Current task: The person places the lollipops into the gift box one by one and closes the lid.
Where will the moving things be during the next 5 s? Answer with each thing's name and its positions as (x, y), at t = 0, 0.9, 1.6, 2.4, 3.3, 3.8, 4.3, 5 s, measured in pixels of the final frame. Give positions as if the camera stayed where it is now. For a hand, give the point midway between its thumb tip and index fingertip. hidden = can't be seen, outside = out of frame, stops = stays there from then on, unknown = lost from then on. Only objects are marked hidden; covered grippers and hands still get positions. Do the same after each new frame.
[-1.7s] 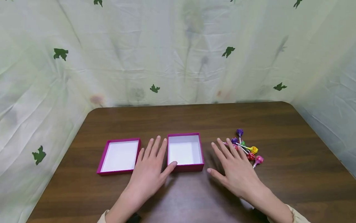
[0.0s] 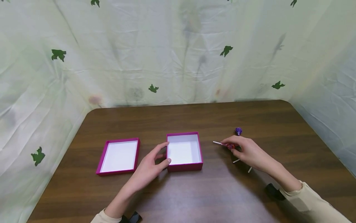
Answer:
pink lollipop: (230, 146) (223, 150) (222, 154) (218, 151) (214, 149) (209, 146) (205, 142) (191, 139)
right hand: (222, 147) (217, 155) (215, 155) (212, 154) (206, 152) (202, 148) (197, 144) (184, 141)

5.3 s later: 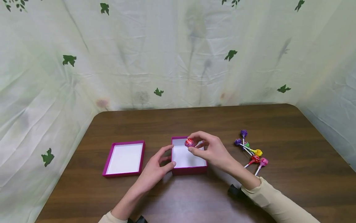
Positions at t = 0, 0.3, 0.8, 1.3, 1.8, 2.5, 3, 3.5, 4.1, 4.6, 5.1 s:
pink lollipop: (190, 143) (185, 144) (181, 146) (179, 148) (177, 149) stops
right hand: (183, 145) (179, 146) (174, 148) (172, 148) (170, 150) (171, 150) (171, 149) (175, 149) (186, 148) (210, 141) (229, 135)

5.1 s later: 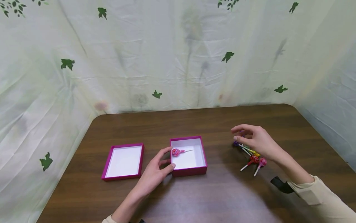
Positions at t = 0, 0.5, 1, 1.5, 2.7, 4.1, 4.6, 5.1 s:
purple lollipop: (242, 135) (242, 135) (241, 134) (239, 133) (236, 130) (229, 128) (221, 128) (204, 136)
right hand: (227, 136) (238, 130) (236, 133) (234, 135) (230, 131) (224, 130) (217, 129) (200, 138)

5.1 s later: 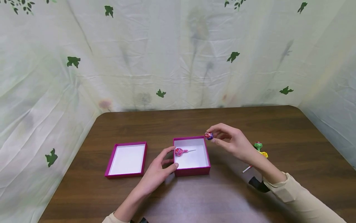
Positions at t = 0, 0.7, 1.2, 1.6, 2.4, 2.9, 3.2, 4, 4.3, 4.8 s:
purple lollipop: (209, 136) (185, 149) (179, 153) (179, 157) stops
right hand: (204, 137) (180, 150) (176, 154) (174, 159) (175, 154) (175, 153) (175, 150) (197, 144) (211, 143) (230, 143)

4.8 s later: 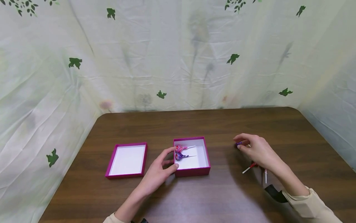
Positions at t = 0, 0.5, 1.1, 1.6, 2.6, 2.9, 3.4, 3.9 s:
purple lollipop: (238, 144) (239, 145) (235, 146) (231, 148) (226, 145) (223, 144) (215, 141) (203, 140)
right hand: (230, 144) (233, 144) (230, 146) (224, 149) (220, 147) (217, 146) (209, 143) (198, 142)

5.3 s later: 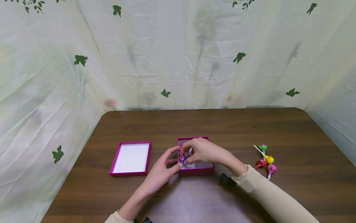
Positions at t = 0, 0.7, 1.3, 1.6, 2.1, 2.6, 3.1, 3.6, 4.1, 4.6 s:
red lollipop: (261, 164) (261, 164) (261, 164) (261, 164) (261, 164) (261, 164) (261, 164) (261, 166) (250, 164) (246, 165)
right hand: (179, 161) (179, 160) (180, 158) (183, 149) (198, 150) (226, 149) (244, 157) (252, 165) (243, 165) (240, 167)

